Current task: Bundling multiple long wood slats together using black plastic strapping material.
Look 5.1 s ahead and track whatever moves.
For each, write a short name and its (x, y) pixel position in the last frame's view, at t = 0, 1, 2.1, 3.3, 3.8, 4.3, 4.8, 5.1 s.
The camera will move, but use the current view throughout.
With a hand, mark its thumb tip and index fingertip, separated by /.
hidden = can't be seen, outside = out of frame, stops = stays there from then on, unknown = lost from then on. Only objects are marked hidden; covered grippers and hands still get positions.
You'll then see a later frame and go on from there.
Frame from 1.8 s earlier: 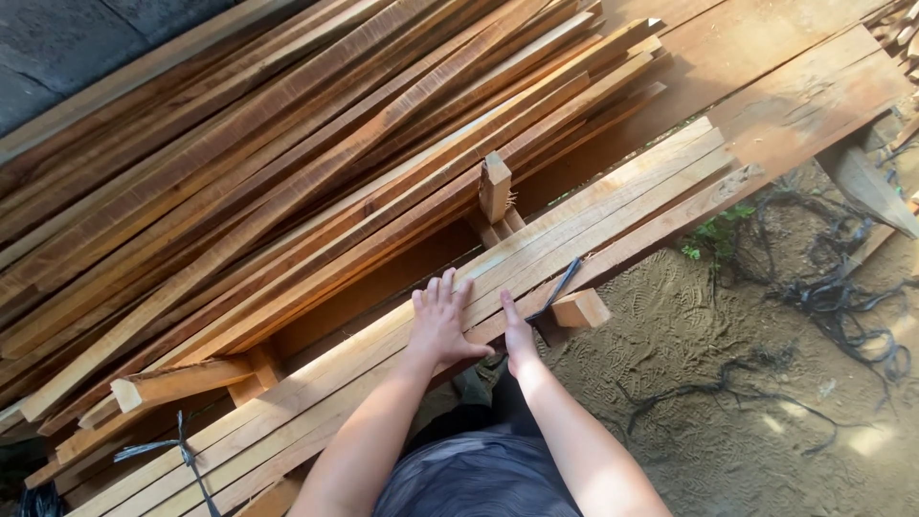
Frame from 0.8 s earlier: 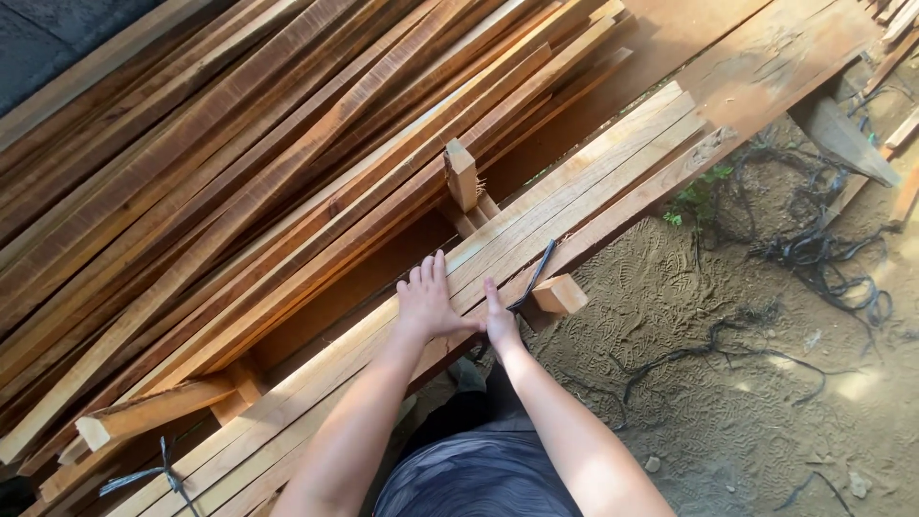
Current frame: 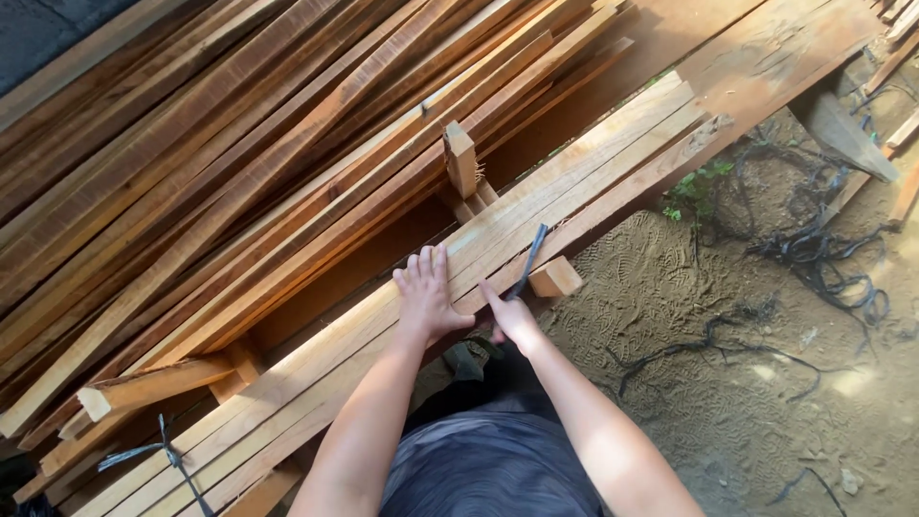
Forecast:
bundle of pale wood slats: (395, 327) (390, 328) (407, 313) (395, 328) stops
black plastic strap: (527, 264) (500, 334) (480, 328) (483, 322) (461, 336) (381, 233) (405, 227) (410, 227)
left hand: (475, 320)/(440, 247) (477, 321)/(439, 247) (434, 253)/(425, 270) (422, 212)/(433, 225) (419, 236)/(429, 250) (424, 234)/(434, 241) (425, 236)/(433, 257) (426, 232)/(435, 244)
right hand: (477, 284)/(488, 324) (508, 348)/(506, 349) (491, 311)/(495, 310) (493, 322)/(483, 326) (474, 304)/(462, 300) (431, 258)/(426, 255) (430, 241)/(435, 256) (423, 240)/(432, 257)

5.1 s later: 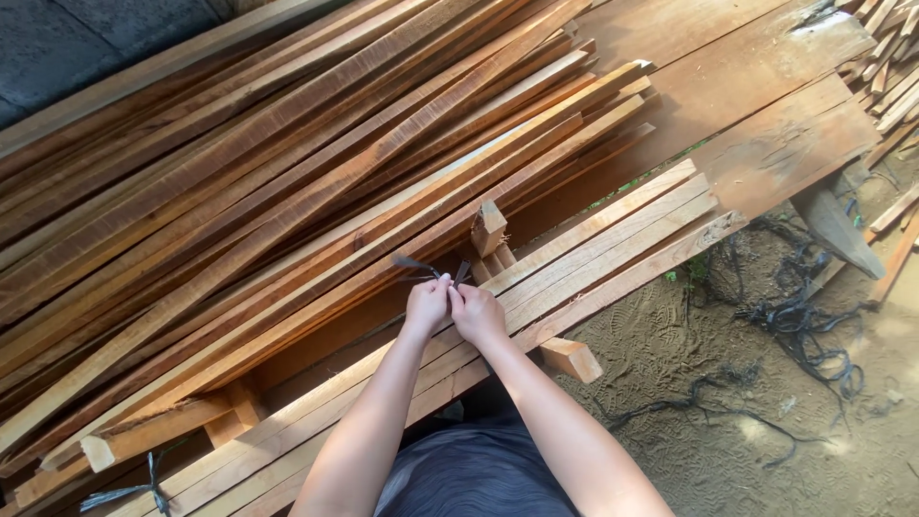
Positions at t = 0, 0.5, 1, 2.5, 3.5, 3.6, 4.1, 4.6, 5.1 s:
black plastic strap: (435, 273) (464, 284) (458, 294) (447, 288) (451, 306) stops
left hand: (449, 278)/(455, 289) (456, 286)/(458, 297) (461, 302)/(461, 303) (446, 278)/(450, 287) (439, 278)/(449, 284) (451, 276)/(455, 289) (450, 281)/(459, 297) (439, 278)/(449, 292) (459, 288)/(461, 301)
right hand: (450, 290)/(455, 306) (457, 287)/(453, 297) (464, 289)/(460, 297) (451, 309)/(449, 305) (446, 320)/(455, 324) (447, 320)/(455, 323) (454, 312)/(454, 318) (454, 326)/(462, 331) (452, 327)/(460, 331)

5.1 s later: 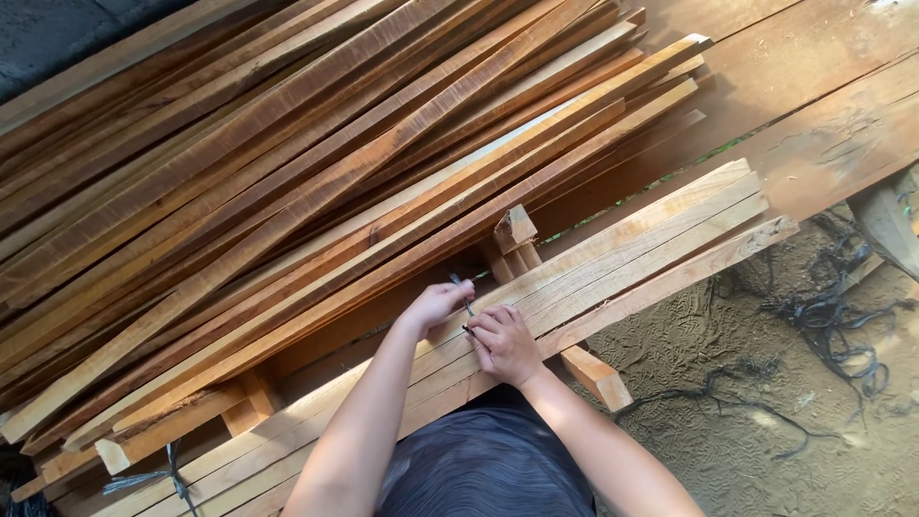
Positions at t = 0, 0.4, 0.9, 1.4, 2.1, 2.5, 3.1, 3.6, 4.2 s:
black plastic strap: (467, 307) (463, 287) (467, 306) (467, 308) (470, 307) (467, 299) (469, 307) (466, 311) (448, 294)
left hand: (472, 285)/(473, 297) (472, 294)/(473, 305) (461, 277)/(470, 289) (456, 276)/(464, 289) (457, 274)/(464, 286) (455, 270)/(464, 284) (453, 272)/(461, 284) (450, 275)/(461, 287) (427, 279)/(442, 289)
right hand: (464, 333)/(472, 336) (466, 331)/(472, 334) (466, 319)/(472, 316) (469, 317)/(474, 317) (468, 313)/(474, 309) (468, 305)/(474, 307) (476, 328)/(473, 329) (473, 334)/(467, 335) (446, 299)/(450, 306)

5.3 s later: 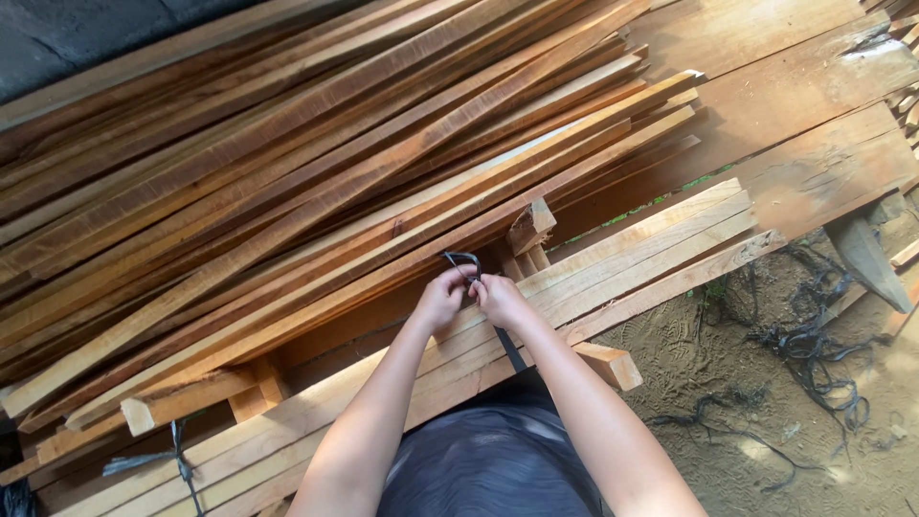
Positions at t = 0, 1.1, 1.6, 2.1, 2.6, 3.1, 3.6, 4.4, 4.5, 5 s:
black plastic strap: (474, 280) (482, 280) (486, 277) (481, 289) (483, 287) (485, 296) (486, 310) (496, 321) (494, 317) (488, 302)
left hand: (463, 291)/(480, 271) (478, 298)/(476, 292) (477, 303)/(479, 297) (481, 299)/(481, 296) (476, 289)/(476, 293) (475, 275)/(469, 278) (472, 281)/(471, 279) (489, 305)/(485, 302) (489, 307)/(485, 304) (474, 298)/(476, 300)
right hand: (473, 284)/(478, 304) (477, 296)/(487, 286) (490, 304)/(480, 300) (494, 302)/(489, 299) (484, 303)/(486, 299) (493, 313)/(489, 313) (480, 288)/(481, 286) (470, 272)/(471, 281) (469, 271)/(470, 282) (487, 247)/(482, 244)

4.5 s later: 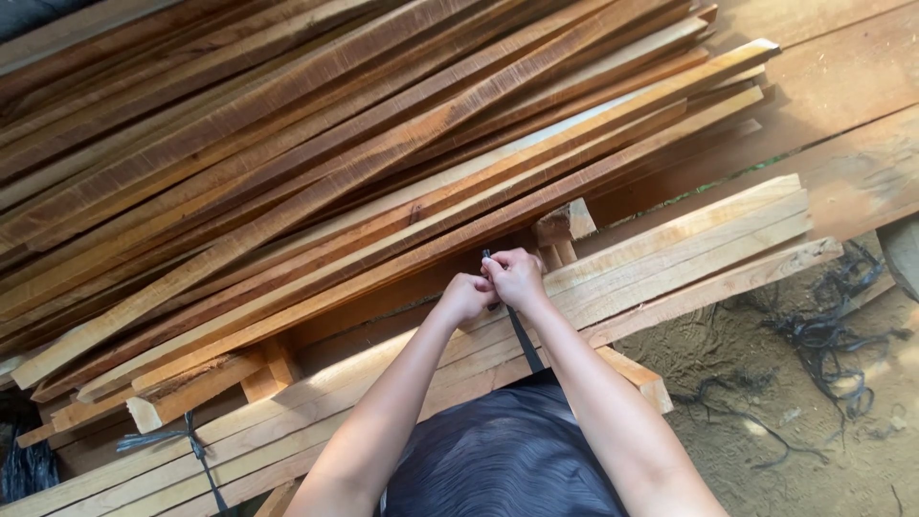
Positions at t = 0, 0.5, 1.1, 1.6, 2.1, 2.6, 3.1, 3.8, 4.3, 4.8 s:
bundle of pale wood slats: (438, 352) (438, 352) (429, 378) (428, 398) (419, 395) (379, 418) (348, 431) (368, 449) (413, 460) (475, 401)
black plastic strap: (510, 310) (506, 299) (508, 304) (508, 304) (508, 304) (508, 304) (505, 322) (559, 381) (567, 394) (538, 357)
left hand: (504, 297)/(500, 293) (491, 292)/(493, 293) (492, 401)/(459, 312) (503, 415)/(461, 338) (461, 408)/(445, 345) (379, 460)/(395, 466) (347, 460)/(352, 459) (370, 463)/(390, 453) (470, 367)/(475, 348) (576, 325)/(537, 327)
right hand: (487, 263)/(488, 274) (512, 243)/(505, 238) (501, 291)/(502, 288) (499, 379)/(513, 323) (502, 387)/(496, 332) (388, 396)/(418, 360) (354, 403)/(392, 378) (412, 465)/(409, 413) (422, 474)/(426, 433) (611, 361)/(576, 360)

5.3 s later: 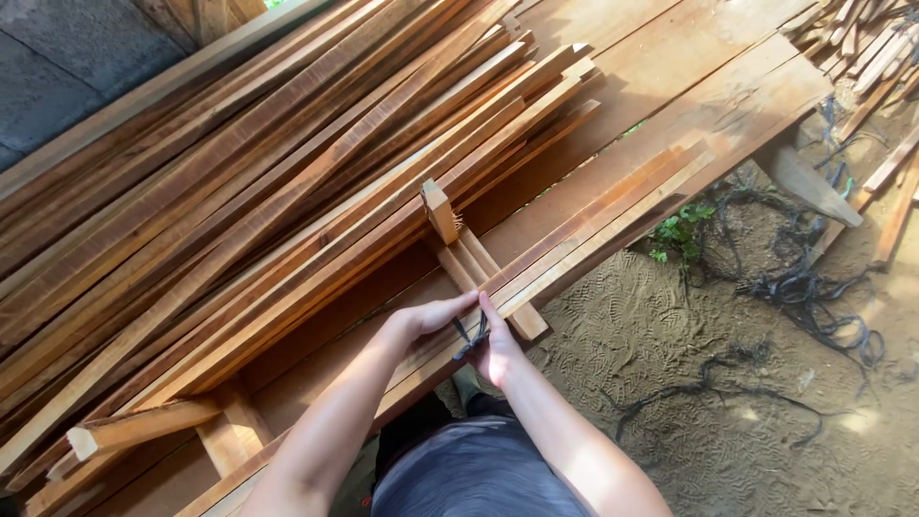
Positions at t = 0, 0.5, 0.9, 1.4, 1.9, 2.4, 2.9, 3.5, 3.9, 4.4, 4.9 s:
bundle of pale wood slats: (395, 376) (401, 373) (397, 377) (367, 401) (357, 418) (325, 453) (264, 497) outside outside (261, 498) (294, 482)
black plastic strap: (471, 340) (473, 335) (473, 335) (476, 327) (482, 330) (462, 336) (386, 368) hidden hidden hidden (466, 357)
left hand: (482, 292)/(462, 310) (483, 285)/(469, 304) (487, 313)/(462, 311) (375, 428)/(358, 375) (382, 435)/(361, 397) (357, 438)/(335, 412) outside outside outside outside (282, 499)/(318, 485)
right hand: (483, 279)/(463, 312) (496, 282)/(473, 301) (487, 302)/(483, 320) (412, 403)/(388, 360) (425, 392)/(399, 360) (344, 431)/(367, 389) outside outside outside outside/(167, 516) (325, 397)/(366, 386)

